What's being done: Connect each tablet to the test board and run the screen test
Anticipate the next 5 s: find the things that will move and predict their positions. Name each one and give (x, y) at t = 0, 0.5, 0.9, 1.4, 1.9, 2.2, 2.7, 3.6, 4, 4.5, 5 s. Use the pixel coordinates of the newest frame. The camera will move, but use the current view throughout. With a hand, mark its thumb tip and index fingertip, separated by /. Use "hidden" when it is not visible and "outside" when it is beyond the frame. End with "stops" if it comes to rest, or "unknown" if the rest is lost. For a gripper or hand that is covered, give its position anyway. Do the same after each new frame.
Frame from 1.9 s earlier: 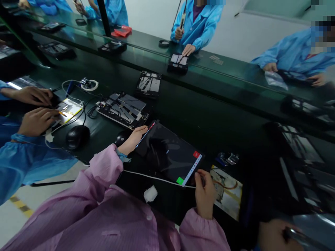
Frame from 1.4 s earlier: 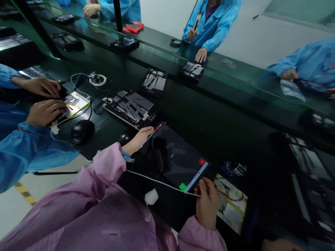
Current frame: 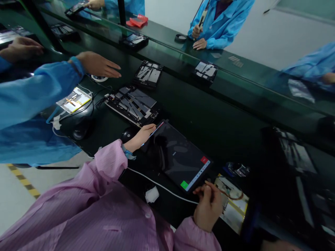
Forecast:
right hand: (207, 186)/(205, 183) (182, 198)/(186, 188) (192, 205)/(195, 196) (176, 191)/(179, 181) (165, 183)/(168, 173) (165, 182)/(168, 173) (168, 183)/(169, 174) (166, 183)/(167, 174) (163, 179)/(165, 171) (174, 189)/(175, 181) (173, 189)/(177, 180)

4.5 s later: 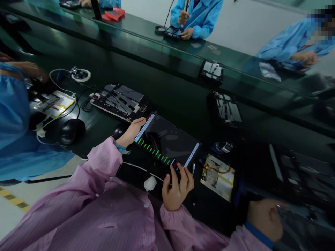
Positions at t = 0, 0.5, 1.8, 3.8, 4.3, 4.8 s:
right hand: (169, 173)/(170, 166) (169, 173)/(171, 164) (166, 172)/(171, 164) (235, 178)/(242, 177) (235, 168)/(238, 159) (223, 148)/(229, 141)

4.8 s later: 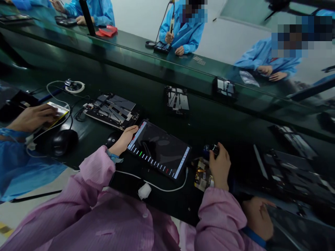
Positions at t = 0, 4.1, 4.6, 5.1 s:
black tablet: (159, 149) hidden (150, 149) (149, 149)
white charging cable: (158, 188) (149, 189) (153, 186) (155, 182)
right hand: (211, 150)/(216, 142) (188, 181)/(184, 175) (190, 178)/(186, 170) (190, 175)/(184, 168)

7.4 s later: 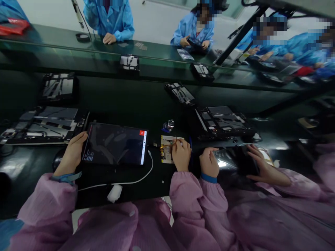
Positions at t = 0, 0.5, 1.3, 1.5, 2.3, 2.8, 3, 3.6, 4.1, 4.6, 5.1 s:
black tablet: (115, 144) (116, 145) (126, 138) (130, 132) (121, 148) (119, 146) (120, 147) (120, 147) (121, 147) (113, 142) (113, 142)
right hand: (212, 154)/(201, 142) (178, 130)/(177, 123) (149, 134)/(152, 125) (156, 133)/(160, 126) (180, 147)/(178, 148) (164, 147)/(167, 151) (167, 147)/(167, 151) (163, 150)/(166, 152) (196, 149)/(188, 146) (169, 138)/(167, 134) (215, 152)/(205, 150)

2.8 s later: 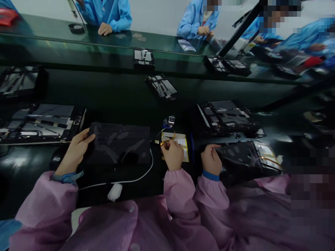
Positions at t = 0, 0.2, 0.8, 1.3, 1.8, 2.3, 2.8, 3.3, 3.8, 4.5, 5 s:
black tablet: (119, 144) (120, 144) (120, 144) (121, 145) (113, 140) (113, 140) (113, 140) (113, 140) (113, 140) (123, 145) (116, 143)
left hand: (97, 135)/(97, 129) (97, 135)/(97, 129) (96, 136)/(96, 130) (97, 136)/(94, 128) (154, 140)/(159, 133) (159, 136)/(160, 136) (157, 137)/(159, 136) (160, 133)/(159, 130) (138, 138)/(141, 131) (82, 149)/(84, 139) (74, 147)/(82, 141)
right hand: (165, 144)/(168, 148) (168, 144)/(168, 148) (164, 147)/(167, 149) (198, 146)/(189, 143) (170, 135)/(168, 131) (219, 149)/(207, 146) (211, 148)/(197, 141) unknown

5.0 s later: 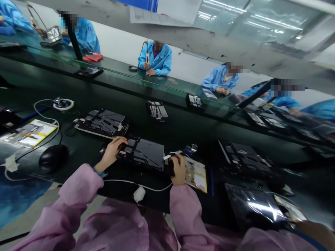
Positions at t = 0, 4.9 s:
right hand: (174, 163)/(170, 157) (156, 181)/(168, 169)

